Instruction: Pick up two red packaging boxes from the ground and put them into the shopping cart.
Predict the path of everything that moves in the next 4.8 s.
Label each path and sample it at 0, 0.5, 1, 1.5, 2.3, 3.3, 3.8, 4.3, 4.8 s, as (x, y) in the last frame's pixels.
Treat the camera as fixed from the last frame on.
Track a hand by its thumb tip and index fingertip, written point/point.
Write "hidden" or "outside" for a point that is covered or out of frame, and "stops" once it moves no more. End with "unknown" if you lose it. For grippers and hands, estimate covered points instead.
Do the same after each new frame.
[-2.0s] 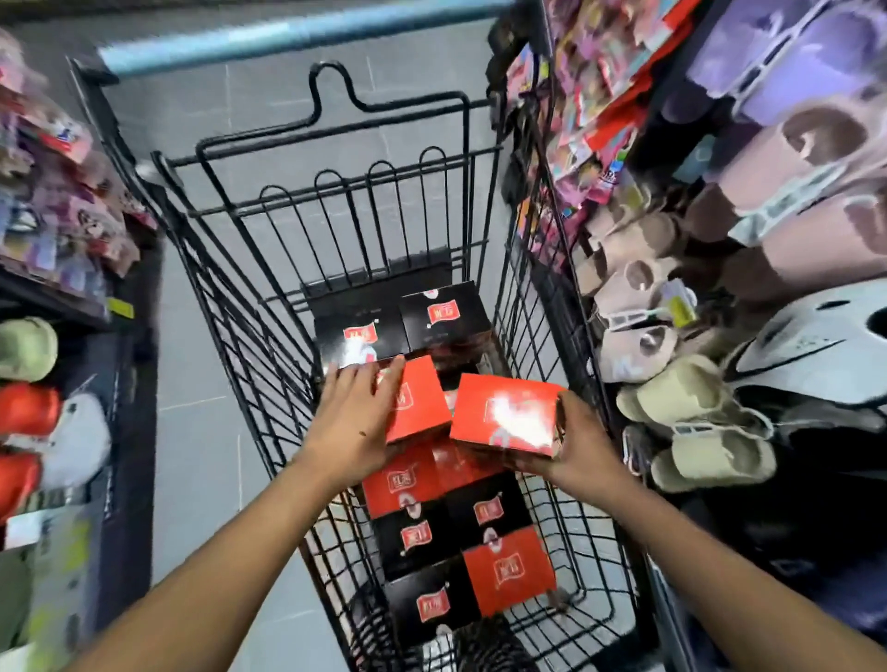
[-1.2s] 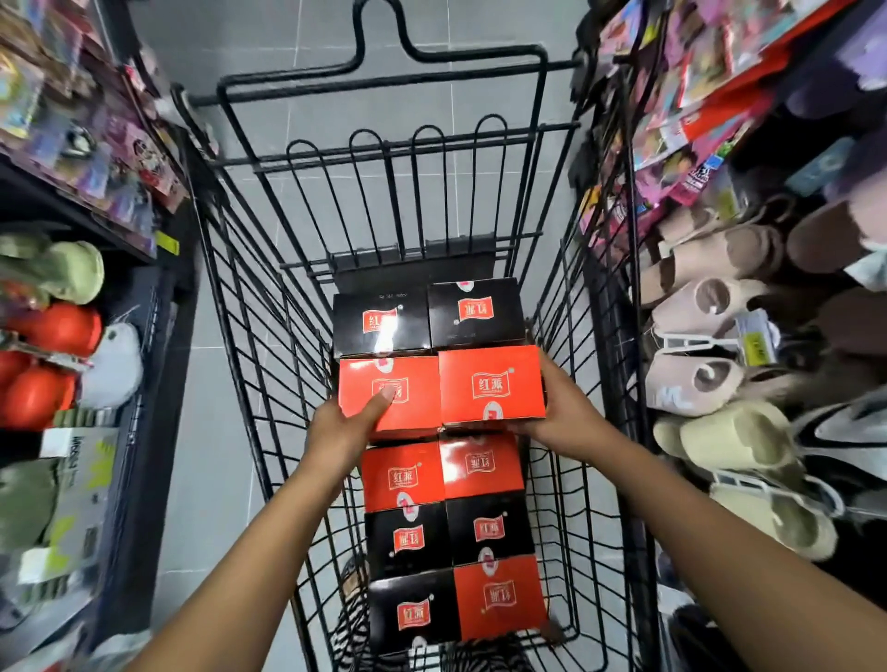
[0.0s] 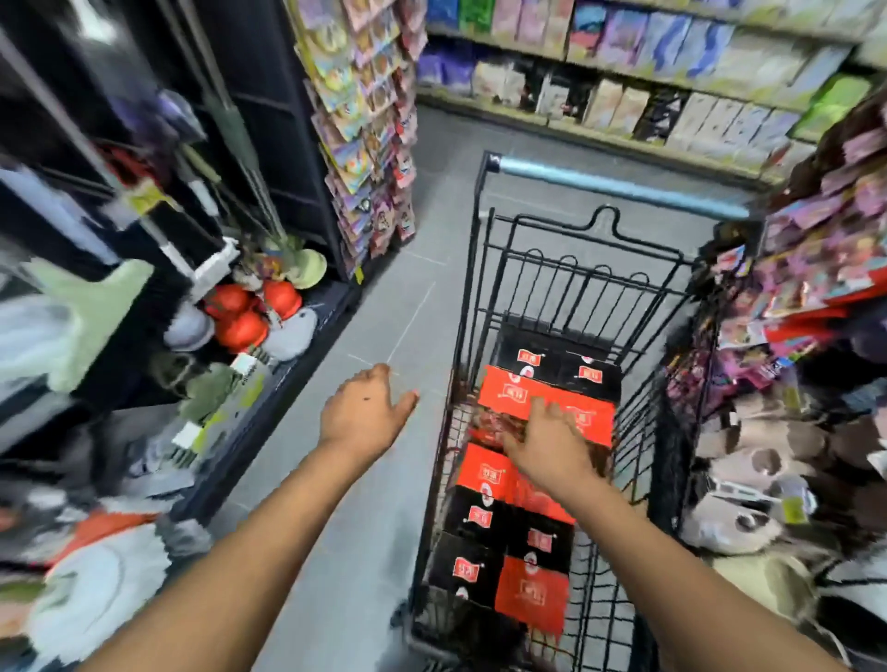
left hand: (416, 387)/(384, 372) outside unknown
right hand: (500, 431)/(532, 405) outside/(165, 608) outside outside outside outside outside outside outside

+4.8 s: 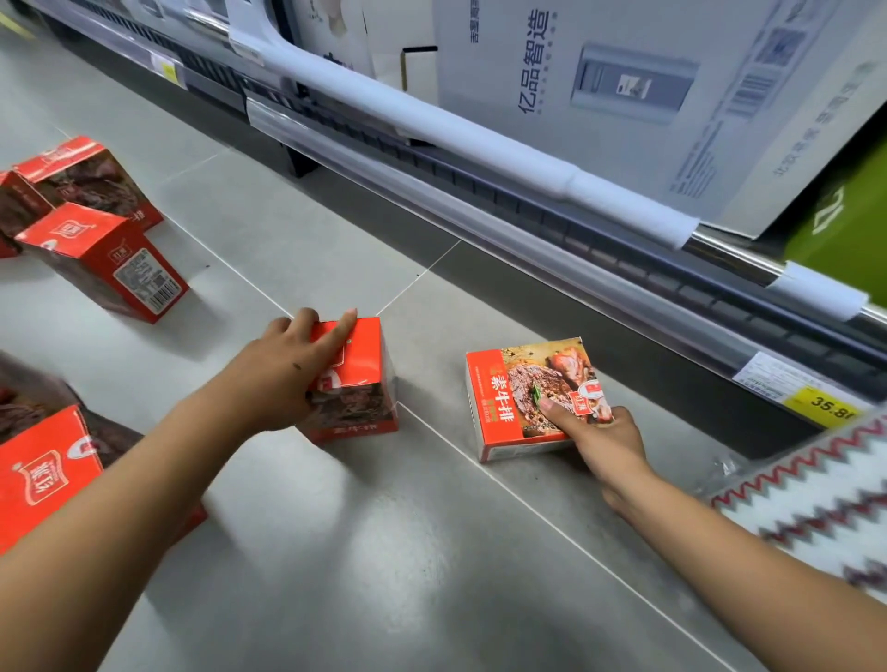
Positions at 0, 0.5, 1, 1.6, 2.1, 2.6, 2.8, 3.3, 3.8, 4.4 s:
red packaging box: (349, 377) (350, 380) (348, 382) (352, 375) (314, 219) hidden hidden hidden hidden hidden
red packaging box: (536, 396) (496, 407) (454, 483) (456, 447) (835, 386) hidden hidden hidden hidden hidden
left hand: (333, 396)/(351, 302) (349, 385)/(351, 335) (349, 383)/(353, 326) (349, 391)/(342, 337) (334, 214)/(315, 163) unknown
right hand: (540, 400)/(573, 405) (496, 419)/(552, 399) (482, 536)/(526, 398) (466, 504)/(483, 429) (730, 461)/(775, 377) unknown

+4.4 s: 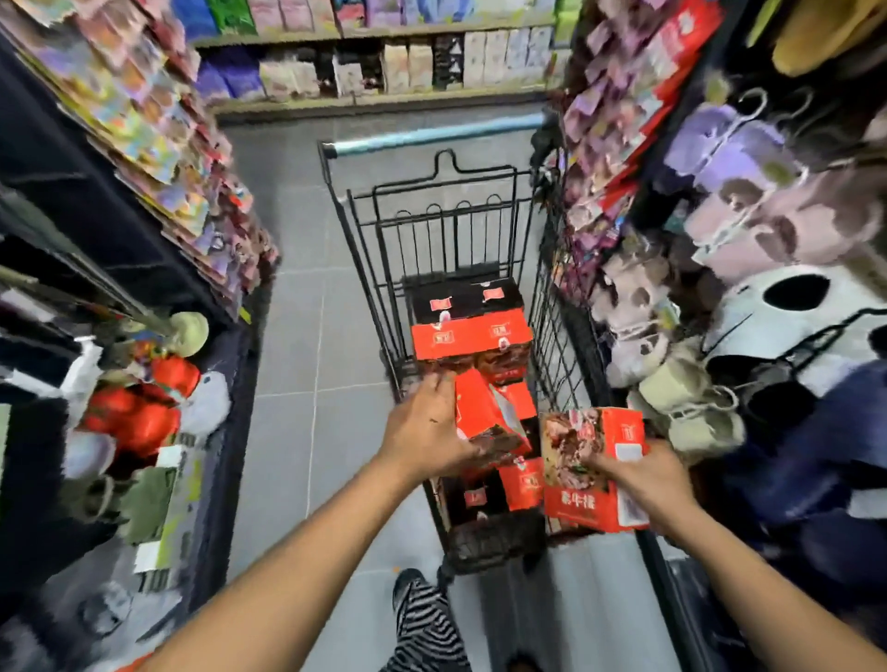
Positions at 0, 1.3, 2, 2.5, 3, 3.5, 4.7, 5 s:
red packaging box: (481, 421) (475, 370) (469, 383) (458, 386) (459, 386) (461, 389) hidden hidden
red packaging box: (593, 468) (564, 384) (521, 365) (520, 369) (518, 371) (522, 378) hidden hidden
left hand: (503, 441)/(461, 379) (549, 407)/(539, 357) (465, 364)/(439, 387) (446, 380)/(438, 385) (448, 372)/(426, 383) (424, 468)/(397, 464) unknown
right hand: (584, 462)/(609, 472) (577, 418)/(555, 337) (534, 397)/(524, 349) (515, 370)/(524, 377) (513, 364)/(526, 378) (481, 462)/(499, 410) outside outside

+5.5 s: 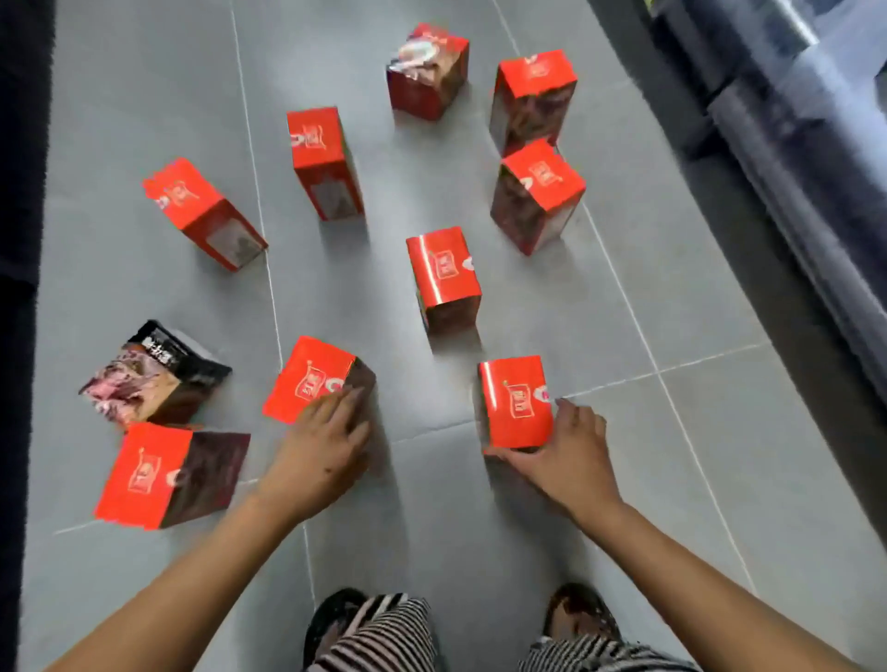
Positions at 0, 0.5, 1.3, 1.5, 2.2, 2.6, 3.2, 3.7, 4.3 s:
red packaging box: (319, 384) (336, 388) (352, 380) (359, 375) (397, 409) hidden hidden hidden hidden
red packaging box: (514, 405) (490, 400) (484, 382) (476, 378) (612, 457) hidden hidden hidden hidden
left hand: (354, 457)/(345, 443) (351, 402)/(307, 344) (359, 417)/(332, 341) (366, 407)/(338, 349) (419, 456)/(360, 373) unknown
right hand: (477, 451)/(544, 422) (474, 430)/(493, 365) (484, 421)/(498, 360) (479, 406)/(498, 366) (594, 443)/(658, 427) unknown

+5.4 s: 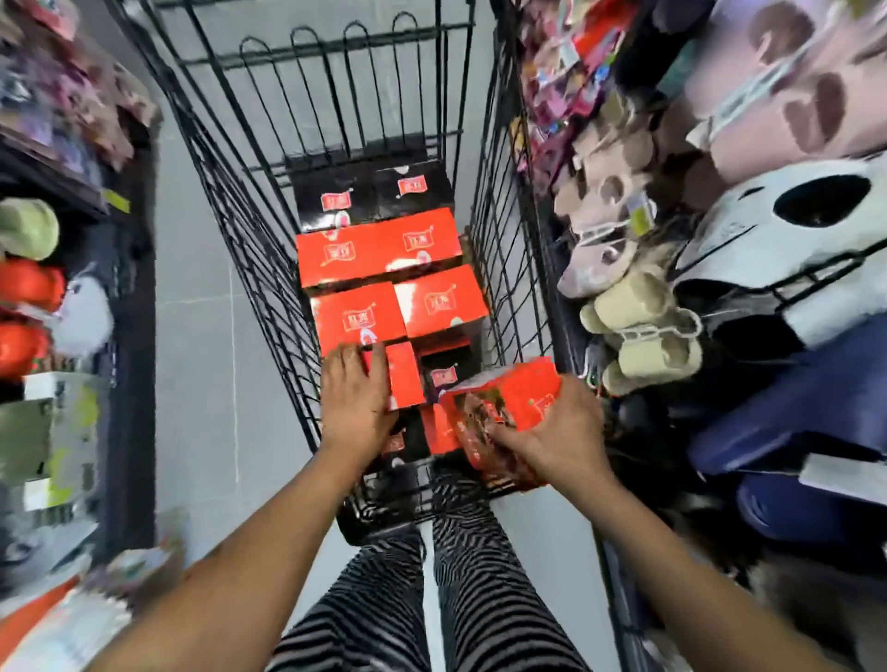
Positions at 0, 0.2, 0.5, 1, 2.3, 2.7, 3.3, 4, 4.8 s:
red packaging box: (392, 378) (397, 374) (388, 375) (382, 372) (346, 560) hidden hidden hidden hidden
red packaging box: (502, 420) (483, 369) (459, 353) (458, 349) (456, 543) hidden hidden hidden hidden
left hand: (398, 432)/(368, 354) (397, 420)/(364, 356) (394, 395)/(330, 359) (383, 366)/(369, 376) outside outside outside outside outside
right hand: (480, 425)/(541, 391) (467, 392)/(505, 338) (444, 383)/(484, 311) (458, 354)/(473, 349) outside outside outside outside outside

